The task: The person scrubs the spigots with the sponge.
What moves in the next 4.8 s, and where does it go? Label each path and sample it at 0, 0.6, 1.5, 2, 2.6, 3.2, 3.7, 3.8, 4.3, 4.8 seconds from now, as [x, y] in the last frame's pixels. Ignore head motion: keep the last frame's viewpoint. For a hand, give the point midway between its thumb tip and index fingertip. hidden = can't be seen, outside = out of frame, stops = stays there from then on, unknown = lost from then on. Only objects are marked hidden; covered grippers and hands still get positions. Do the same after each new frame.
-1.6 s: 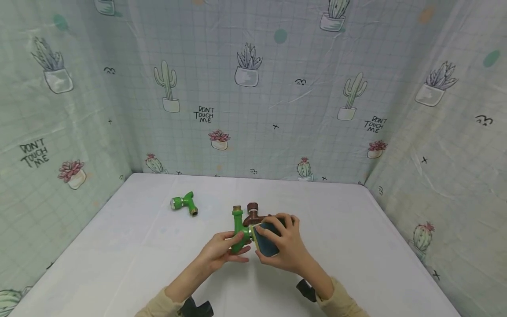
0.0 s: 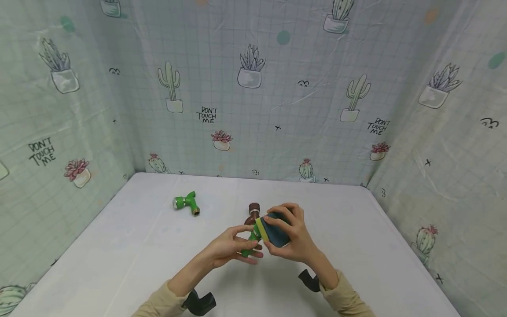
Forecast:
green spigot: [253, 239] [255, 236] [254, 238] [239, 236] [249, 231] [264, 234] stops
yellow and dark green sponge: [273, 231] [280, 224] [274, 227] [300, 230] [308, 235] [303, 235] [302, 235] [302, 235] [299, 237] [298, 238]
left hand: [256, 235] [254, 240] [253, 239] [235, 233] [242, 232] [259, 237] [254, 233] [253, 232] [228, 234] [187, 214]
right hand: [262, 232] [268, 225] [264, 227] [290, 227] [298, 232] [293, 232] [292, 233] [292, 233] [288, 236] [286, 238]

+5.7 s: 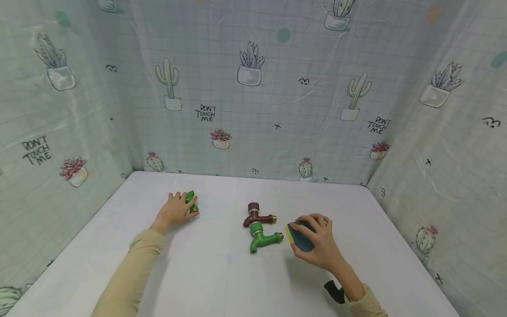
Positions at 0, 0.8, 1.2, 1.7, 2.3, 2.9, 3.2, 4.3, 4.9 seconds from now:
green spigot: [190, 200] [204, 204] [222, 228] [242, 243] [249, 226] [250, 222] [251, 237] stops
yellow and dark green sponge: [300, 236] [300, 237] [295, 239] [273, 244] [264, 246] [261, 242] [272, 229] [271, 237] [270, 239]
left hand: [194, 206] [207, 215] [227, 228] [240, 237] [241, 224] [243, 220] [246, 224] stops
right hand: [289, 235] [288, 236] [282, 238] [260, 246] [251, 246] [247, 241] [259, 228] [257, 239] [255, 240]

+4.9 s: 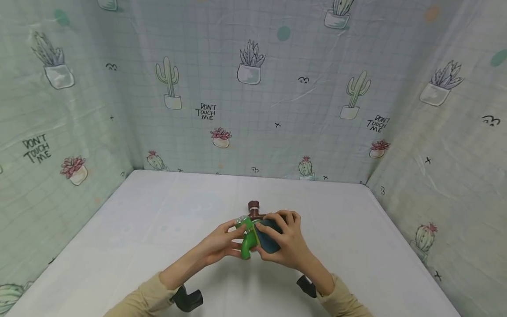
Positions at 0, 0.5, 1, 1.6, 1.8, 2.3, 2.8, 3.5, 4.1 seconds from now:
green spigot: [248, 236] [240, 225] [243, 232] [243, 238] [244, 238] [245, 239] [242, 233] [251, 227] [252, 232]
yellow and dark green sponge: [269, 236] [280, 244] [281, 230] [281, 231] [284, 236] [285, 227] [291, 228] [281, 238] [266, 253]
left hand: [244, 223] [236, 215] [238, 222] [241, 226] [240, 223] [241, 224] [237, 221] [240, 223] [248, 224]
right hand: [255, 237] [264, 248] [268, 232] [267, 232] [271, 237] [273, 229] [278, 229] [269, 239] [253, 259]

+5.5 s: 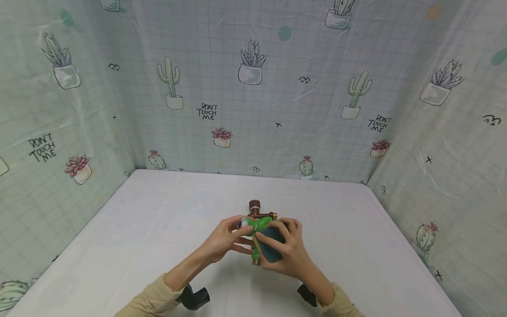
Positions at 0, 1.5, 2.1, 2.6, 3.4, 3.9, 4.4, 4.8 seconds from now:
green spigot: [257, 229] [253, 235] [249, 236] [249, 236] [250, 228] stops
yellow and dark green sponge: [270, 244] [277, 221] [271, 235] [268, 244] [270, 233] [290, 220] [271, 231] [268, 250]
left hand: [253, 226] [246, 227] [243, 224] [243, 229] [240, 219] [241, 220] [243, 219] [243, 224]
right hand: [255, 246] [264, 221] [252, 244] [249, 250] [256, 236] [269, 221] [253, 238] [254, 251]

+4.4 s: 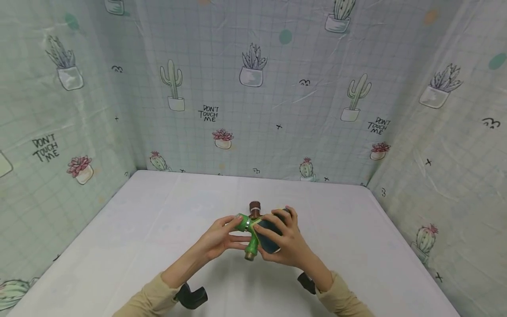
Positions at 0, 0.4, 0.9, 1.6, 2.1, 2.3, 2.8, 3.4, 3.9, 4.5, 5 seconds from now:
green spigot: [252, 231] [254, 231] [251, 230] [250, 226] [244, 219] [248, 219] [251, 228] [241, 208] [248, 229] [251, 231] [245, 226]
yellow and dark green sponge: [272, 232] [268, 251] [276, 230] [268, 235] [274, 243] [273, 244] [289, 221] [281, 246] [287, 223] [289, 227] [292, 226]
left hand: [243, 220] [244, 225] [242, 221] [240, 221] [230, 217] [232, 219] [245, 231] [237, 214] [247, 231] [249, 230] [243, 228]
right hand: [254, 239] [255, 251] [259, 236] [253, 236] [258, 243] [260, 241] [274, 220] [268, 242] [275, 220] [276, 226] [279, 225]

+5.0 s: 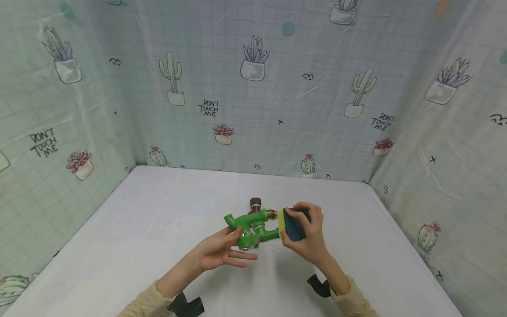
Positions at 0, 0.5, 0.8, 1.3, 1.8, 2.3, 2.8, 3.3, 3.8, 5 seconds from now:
green spigot: [246, 225] [247, 234] [248, 233] [244, 230] [242, 230] [237, 222] [237, 222] [252, 233] [248, 235] [252, 225]
yellow and dark green sponge: [294, 225] [287, 231] [292, 226] [283, 234] [287, 230] [279, 240] [280, 233] [280, 227] [266, 244] [265, 246]
left hand: [244, 226] [245, 225] [246, 220] [242, 218] [239, 217] [231, 211] [231, 210] [239, 224] [245, 227] [242, 219]
right hand: [281, 224] [277, 230] [278, 226] [270, 232] [273, 231] [266, 238] [268, 232] [268, 226] [253, 248] [251, 248]

